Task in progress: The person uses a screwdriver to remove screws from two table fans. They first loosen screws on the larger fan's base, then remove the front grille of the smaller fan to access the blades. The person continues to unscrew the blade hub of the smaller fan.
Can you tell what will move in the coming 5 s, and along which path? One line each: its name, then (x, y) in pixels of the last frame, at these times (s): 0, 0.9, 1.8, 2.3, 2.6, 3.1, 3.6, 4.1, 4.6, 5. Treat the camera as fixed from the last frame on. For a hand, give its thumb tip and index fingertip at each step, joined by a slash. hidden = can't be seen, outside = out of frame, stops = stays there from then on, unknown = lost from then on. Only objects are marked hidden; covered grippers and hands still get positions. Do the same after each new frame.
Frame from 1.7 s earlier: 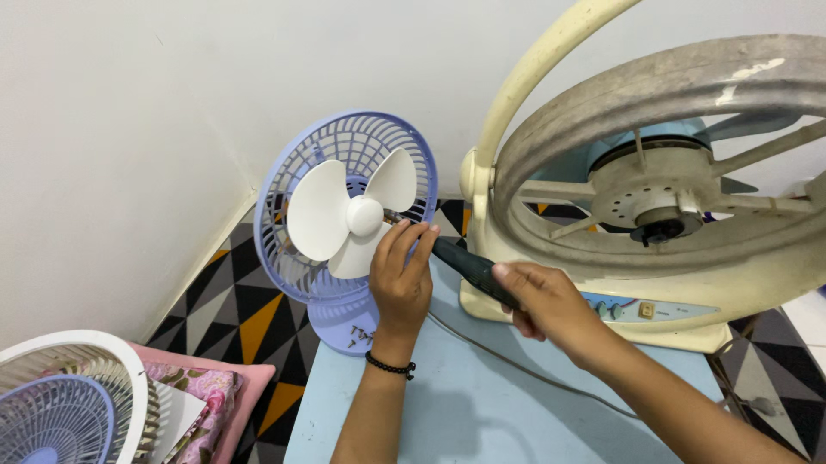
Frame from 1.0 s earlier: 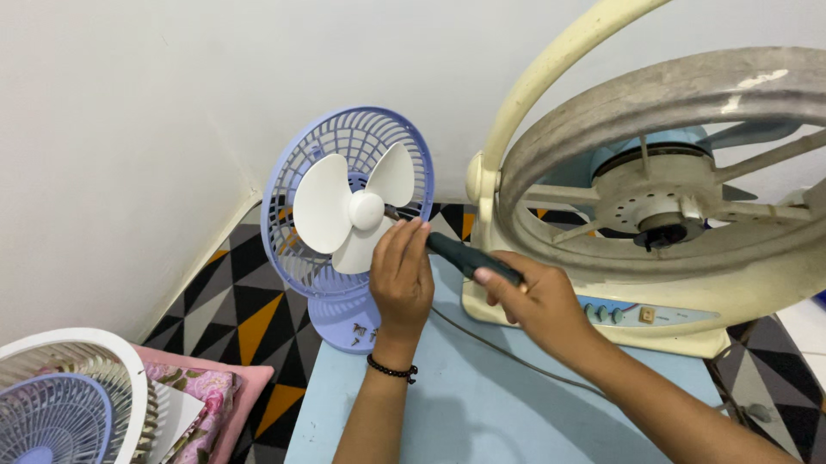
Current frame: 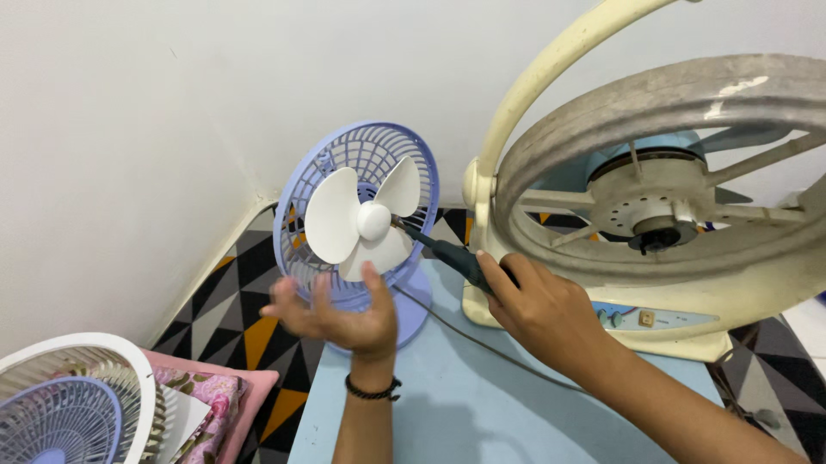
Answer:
dark green screwdriver: (454, 256) (458, 262) (448, 263) (448, 260) (445, 256) (440, 283) (440, 264) (445, 289) (450, 292) (451, 278)
small purple table fan: (361, 232) (359, 241) (354, 241) (357, 242) (356, 244) (354, 243) (356, 245) (354, 245) (348, 234) (331, 228)
left hand: (363, 265)/(324, 271) (284, 258)/(278, 235) (280, 256)/(276, 234) (280, 256)/(278, 236) (280, 257)/(278, 238) (278, 258)/(277, 241) (287, 254)/(283, 239) (284, 257)/(282, 244) (275, 243)/(275, 233) (258, 236)/(260, 229)
right hand: (492, 295)/(484, 254) (473, 269)/(478, 286) (457, 264)/(460, 283) (457, 290)/(475, 267) (460, 284)/(476, 275) (428, 305)/(447, 298) (444, 284)/(459, 266) (427, 294)/(432, 295) (448, 305)/(439, 294) (460, 312)/(449, 286)

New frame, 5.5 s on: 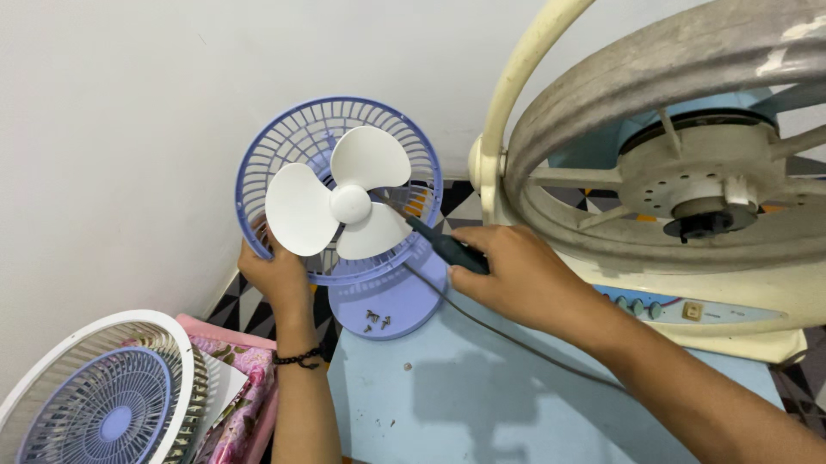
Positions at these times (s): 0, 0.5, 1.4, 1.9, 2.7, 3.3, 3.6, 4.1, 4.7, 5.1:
dark green screwdriver: (450, 249) (445, 251) (419, 234) (462, 245) (426, 237) (453, 258) (438, 232) (461, 258) (423, 228) (467, 276)
small purple table fan: (346, 213) (349, 220) (358, 220) (358, 224) (364, 222) (358, 223) (361, 224) (361, 225) (363, 227) (368, 225)
left hand: (274, 220)/(273, 213) (280, 222)/(278, 212) (284, 227)/(284, 216) (282, 246)/(288, 226) (303, 243)/(301, 227) (292, 244)/(293, 226) (297, 246)/(298, 228) (300, 250)/(299, 227) (300, 252)/(301, 228) (310, 253)/(298, 222)
right hand: (455, 276)/(451, 252) (446, 274)/(445, 254) (454, 269)/(442, 238) (452, 232)/(449, 247) (437, 258)/(450, 251) (435, 268)/(459, 270) (450, 254)/(466, 249) (441, 234)/(444, 263) (433, 244)/(449, 248) (421, 231)/(436, 262)

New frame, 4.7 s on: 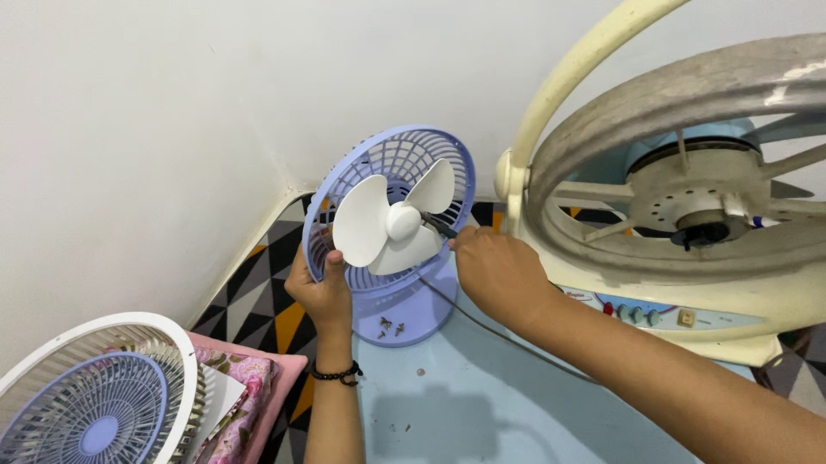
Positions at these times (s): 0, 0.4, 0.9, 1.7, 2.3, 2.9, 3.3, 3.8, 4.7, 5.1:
dark green screwdriver: (450, 233) (491, 280) (515, 306) (484, 350) (494, 350) (481, 367) (482, 373) (494, 373) stops
purple front fan grille: (93, 423) (93, 423) (93, 423) (93, 423) (93, 423) (96, 426) (102, 425) (93, 369) (273, 366) (405, 307)
left hand: (339, 251)/(331, 229) (349, 252)/(330, 223) (332, 253)/(328, 240) (299, 348)/(309, 338) (235, 387)/(232, 383) (172, 398)/(158, 397) (174, 398)/(168, 397) (85, 410)/(80, 394) (119, 454)/(156, 411) (280, 326)/(314, 303)
right hand: (460, 248)/(474, 252) (447, 236)/(460, 266) (494, 293)/(503, 316) (463, 362)/(461, 339) (473, 364)/(469, 345) (427, 374)/(423, 357) (421, 386)/(414, 370) (427, 389)/(421, 374) (463, 330)/(456, 311) (505, 289)/(503, 249)

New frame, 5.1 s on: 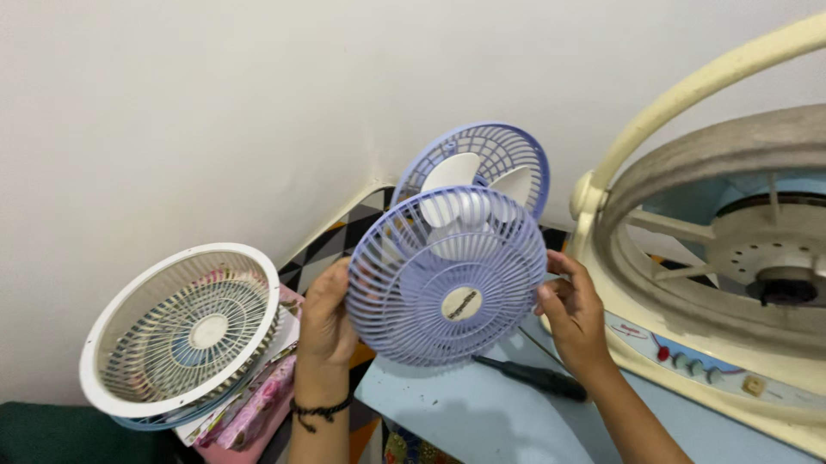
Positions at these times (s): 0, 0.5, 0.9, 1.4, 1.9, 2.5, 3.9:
small purple table fan: (475, 187) (475, 187) (475, 187) (475, 187) (457, 224) stops
purple front fan grille: (447, 277) (483, 248) (484, 234) (478, 220) (470, 215) (472, 212) (476, 207)
left hand: (338, 269)/(369, 259) (383, 203)/(407, 202) (407, 255)/(394, 229) (439, 264)/(394, 235) (432, 259)/(387, 229) (429, 257)/(386, 226) (403, 224)/(397, 182)
right hand: (542, 291)/(549, 255) (540, 288)/(542, 260) (529, 282)/(521, 279) (527, 268)/(513, 265) (519, 264)/(506, 266) (519, 264)/(506, 263) (515, 256)/(525, 240)

